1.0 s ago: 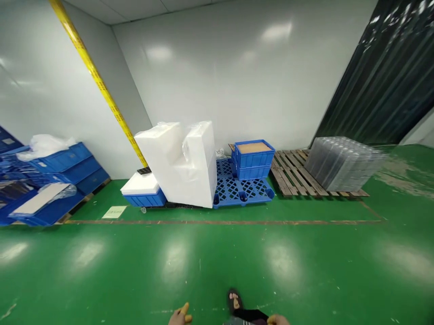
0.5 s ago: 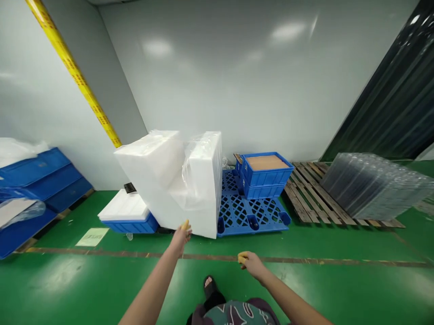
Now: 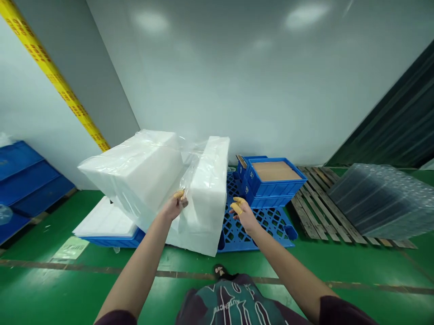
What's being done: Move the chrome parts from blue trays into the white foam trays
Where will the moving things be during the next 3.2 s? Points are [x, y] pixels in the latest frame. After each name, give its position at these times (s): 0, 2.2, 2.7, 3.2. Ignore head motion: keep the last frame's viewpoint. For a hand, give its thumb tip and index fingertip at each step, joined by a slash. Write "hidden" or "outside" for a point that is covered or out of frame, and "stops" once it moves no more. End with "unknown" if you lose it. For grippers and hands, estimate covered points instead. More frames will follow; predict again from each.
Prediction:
stack of white foam trays: [210, 170] [200, 178] [161, 159] [102, 270]
right hand: [231, 205]/[232, 201] [205, 201]/[191, 193] [191, 163]/[178, 143] [157, 213]/[102, 184]

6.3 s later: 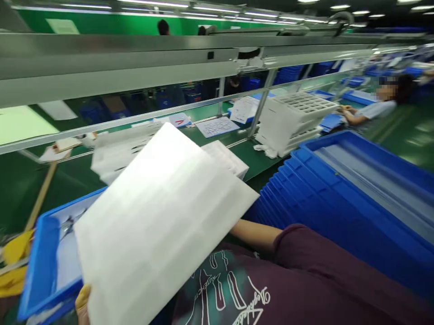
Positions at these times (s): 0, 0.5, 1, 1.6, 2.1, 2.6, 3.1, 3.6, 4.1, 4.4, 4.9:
stack of white foam trays: hidden [324, 149] [269, 152] stops
blue plastic tray with liner: [58, 257] [58, 257] [58, 257] [58, 257] [104, 223] stops
chrome part: hidden hidden hidden [91, 211] [83, 219] [107, 212] [157, 191] [196, 198] [194, 199] stops
chrome part: hidden hidden hidden [70, 227] [70, 227] [70, 227] [71, 222] [96, 210] [120, 198] [177, 192] [172, 182]

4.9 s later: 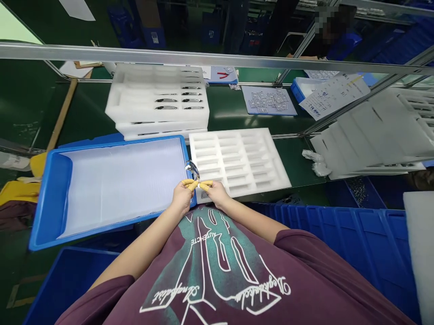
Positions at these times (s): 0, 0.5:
chrome part: [193, 171] [210, 186]
left hand: [200, 182]/[192, 183] [158, 217]/[155, 227]
right hand: [197, 186]/[198, 188] [219, 184]/[219, 185]

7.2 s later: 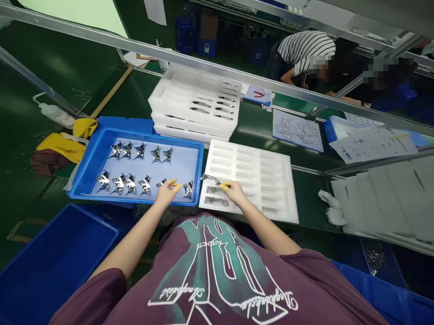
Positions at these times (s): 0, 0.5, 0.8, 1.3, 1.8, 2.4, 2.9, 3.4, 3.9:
chrome part: [211, 180] [219, 182] stops
chrome part: [162, 184] [162, 186] [173, 174] [207, 174] [218, 170] [220, 173] stops
chrome part: [188, 190] [188, 190] [188, 190] [188, 189] [188, 188] [183, 176] [200, 169] [222, 164] [222, 164]
chrome part: [145, 185] [145, 185] [145, 185] [145, 185] [145, 185] [145, 185] [145, 185] [147, 184] [149, 176]
left hand: [182, 187]/[177, 183] [159, 185]/[154, 182] [167, 177]/[166, 177] [199, 175]/[196, 176] [189, 178]/[186, 176] [178, 178]/[176, 176] [196, 170]/[193, 169] [146, 182]/[140, 179] [145, 178]/[142, 178]
right hand: [219, 187]/[218, 189] [229, 185]/[228, 187] [230, 187]/[229, 189] [214, 172]/[214, 177] [227, 174]/[228, 176] [230, 177]/[230, 180] [211, 175]/[211, 176] [234, 169]/[232, 170] [232, 170]/[234, 170]

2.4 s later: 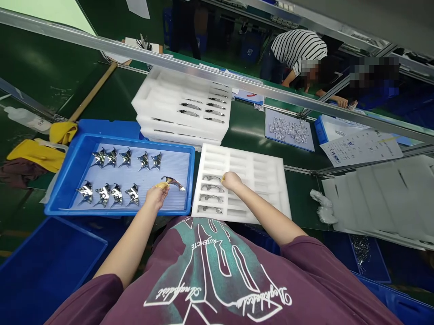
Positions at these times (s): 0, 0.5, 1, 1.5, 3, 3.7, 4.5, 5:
chrome part: [174, 183] [191, 176] [214, 168] stops
chrome part: [133, 194] [133, 194] [134, 195] [136, 187] [217, 160] stops
chrome part: [117, 194] [117, 194] [117, 194] hidden hidden [170, 185] [217, 143] [217, 152]
chrome part: [103, 194] [103, 194] [103, 194] [103, 194] [103, 194] [103, 194] [114, 187] [122, 182]
left hand: [168, 186]/[166, 184] [186, 178]/[183, 177] [133, 191]/[127, 189] [131, 188]/[129, 188] unknown
right hand: [223, 182]/[223, 185] [203, 182]/[202, 183] [227, 174]/[224, 175] [225, 174]/[226, 175] [228, 165]/[227, 165] [181, 189]/[181, 188] [227, 150]/[224, 150] [225, 157]/[225, 157]

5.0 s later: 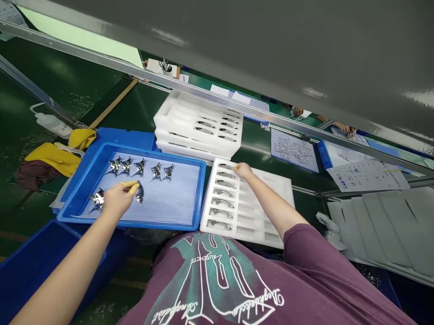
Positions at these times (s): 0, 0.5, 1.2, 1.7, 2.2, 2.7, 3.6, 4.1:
chrome part: [138, 191] [185, 193] [201, 190] [238, 203] [248, 207] [252, 207] stops
chrome part: [97, 200] [97, 200] hidden hidden [191, 196] [244, 214] [248, 218] [245, 216]
left hand: [136, 187]/[136, 186] [174, 188]/[170, 186] [111, 199]/[110, 190] unknown
right hand: [234, 173]/[234, 173] [224, 170]/[224, 170] [213, 193]/[215, 196] [249, 206]/[254, 211] [254, 211]/[255, 215] [253, 212]/[253, 213] [253, 221]/[254, 224] [254, 218]/[254, 219]

